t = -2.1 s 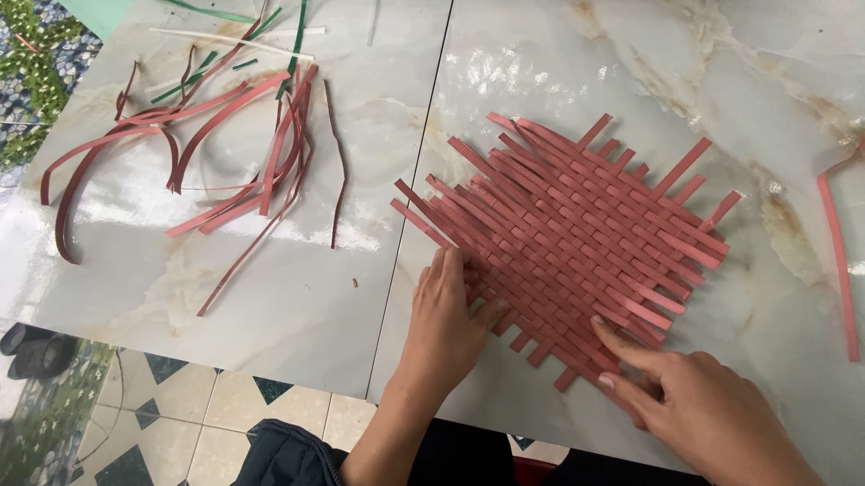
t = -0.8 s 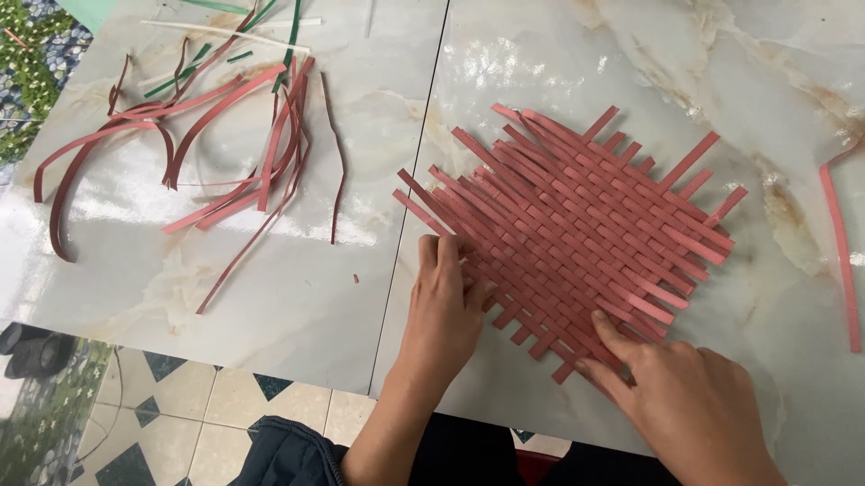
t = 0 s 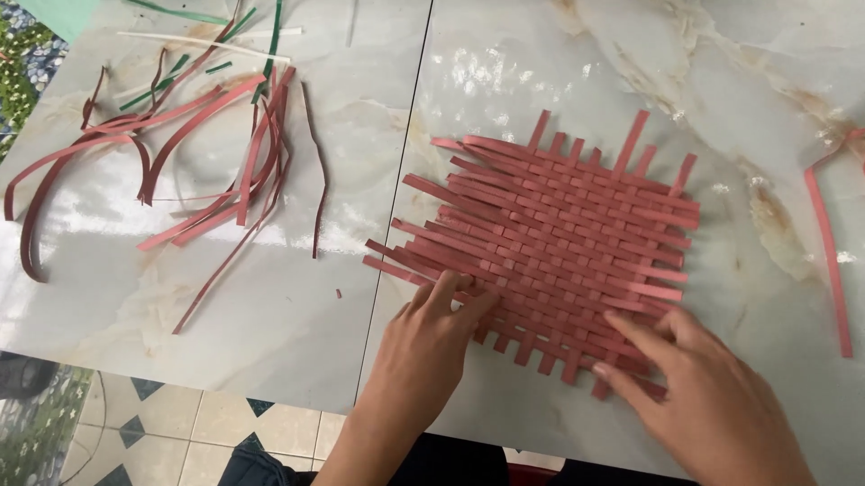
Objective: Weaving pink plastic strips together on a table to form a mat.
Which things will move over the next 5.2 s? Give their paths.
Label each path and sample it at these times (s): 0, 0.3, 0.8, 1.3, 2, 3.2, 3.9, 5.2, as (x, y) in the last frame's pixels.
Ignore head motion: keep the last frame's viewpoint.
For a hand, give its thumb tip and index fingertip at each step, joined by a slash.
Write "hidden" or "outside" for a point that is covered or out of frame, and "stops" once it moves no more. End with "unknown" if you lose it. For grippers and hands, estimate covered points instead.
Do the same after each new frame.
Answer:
left hand: (447, 323)/(490, 297) (453, 324)/(492, 299) (458, 327)/(488, 304) (616, 384)/(616, 314) (615, 375)/(618, 312) (614, 377)/(613, 315) (616, 376)/(616, 312) (591, 346)/(585, 274)
right hand: (603, 374)/(613, 317) (594, 376)/(585, 323) (591, 367)/(578, 326) (702, 401)/(698, 381) (659, 385)/(673, 417) (650, 386)/(650, 417) (660, 390)/(663, 427) (644, 379)/(679, 427)

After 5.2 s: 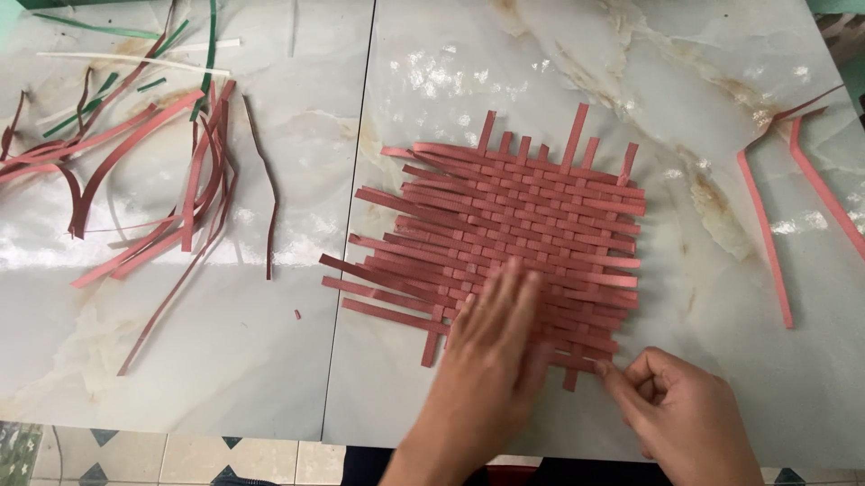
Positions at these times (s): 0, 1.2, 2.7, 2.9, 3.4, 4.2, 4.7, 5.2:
woven pink strip mat: (508, 252) (504, 248) (506, 252) (506, 253) (503, 268) (499, 276) stops
left hand: (546, 345)/(536, 274) (478, 338)/(508, 307) (511, 342)/(513, 303) (511, 342)/(513, 303) (533, 341)/(515, 328) (592, 353)/(578, 295) (597, 357)/(581, 300) (592, 359)/(588, 308)
right hand: (603, 369)/(638, 413) (570, 357)/(562, 324) (618, 351)/(615, 346) (618, 353)/(614, 346) (631, 334)/(607, 318) (608, 308)/(587, 282) (608, 305)/(587, 280) (611, 262)/(596, 240)

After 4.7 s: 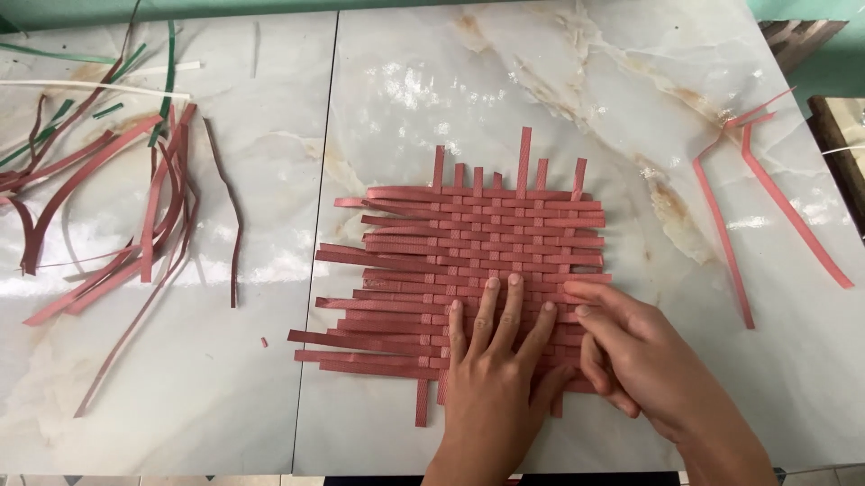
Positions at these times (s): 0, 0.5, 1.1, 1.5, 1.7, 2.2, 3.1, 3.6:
left hand: (572, 362)/(554, 306) (568, 364)/(561, 314) (571, 365)/(564, 311) (572, 363)/(563, 310) (574, 365)/(564, 312) (533, 354)/(545, 294) (457, 306)/(432, 248) (472, 294)/(446, 233)
right hand: (580, 310)/(560, 285) (581, 268)/(568, 246) (586, 272)/(563, 240) (581, 253)/(563, 226) (573, 257)/(558, 227) (588, 293)/(583, 255) (583, 299)/(578, 265) (582, 298)/(579, 262)

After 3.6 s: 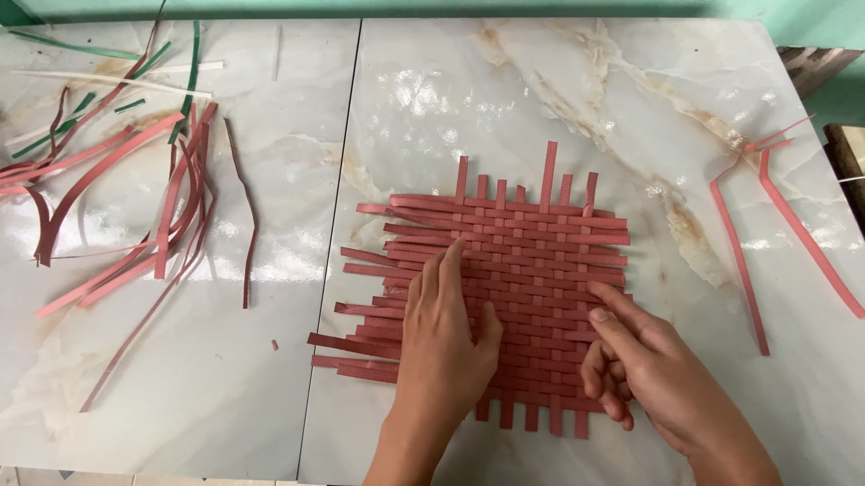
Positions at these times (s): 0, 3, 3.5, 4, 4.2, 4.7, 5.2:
right hand: (595, 316)/(592, 280) (581, 332)/(580, 281) (581, 334)/(581, 281) (585, 325)/(571, 288) (585, 321)/(573, 289) (584, 335)/(577, 305) (581, 345)/(559, 333)

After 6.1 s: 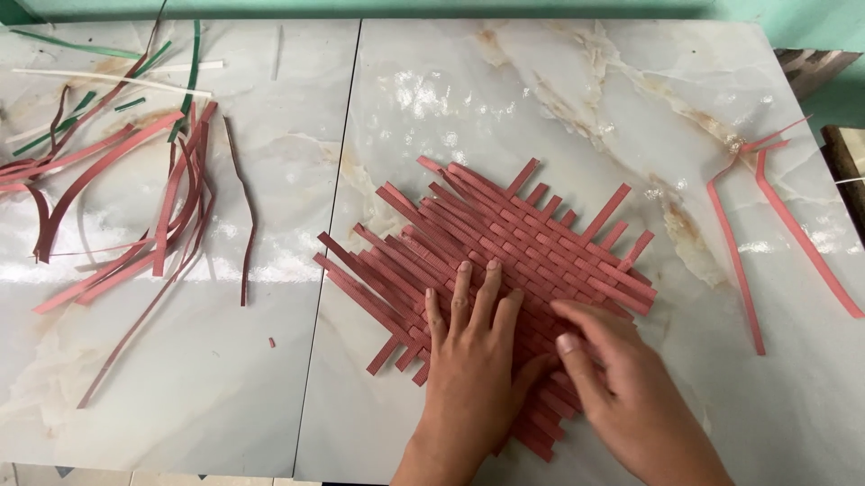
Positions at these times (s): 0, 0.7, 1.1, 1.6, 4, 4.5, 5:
woven pink strip mat: (497, 297) (503, 285) (508, 275) (508, 273) (515, 278) stops
left hand: (550, 352)/(519, 298) (540, 331)/(523, 284) (534, 317)/(526, 269) (539, 317)/(527, 266) (544, 319)/(534, 271) stops
right hand: (565, 341)/(553, 306) (549, 343)/(546, 295) (543, 330)/(546, 278) (645, 295)/(639, 254) unknown

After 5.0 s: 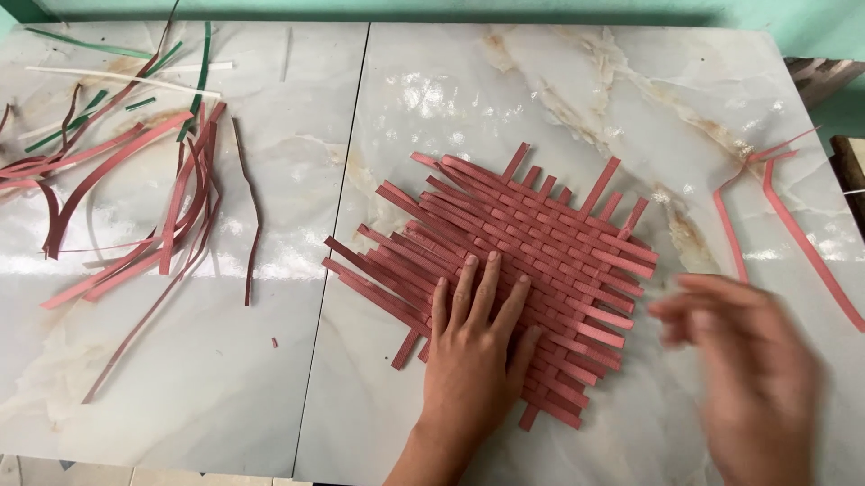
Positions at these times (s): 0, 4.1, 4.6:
right hand: (706, 314)/(692, 282) (678, 320)/(682, 296) (676, 320)/(676, 298)

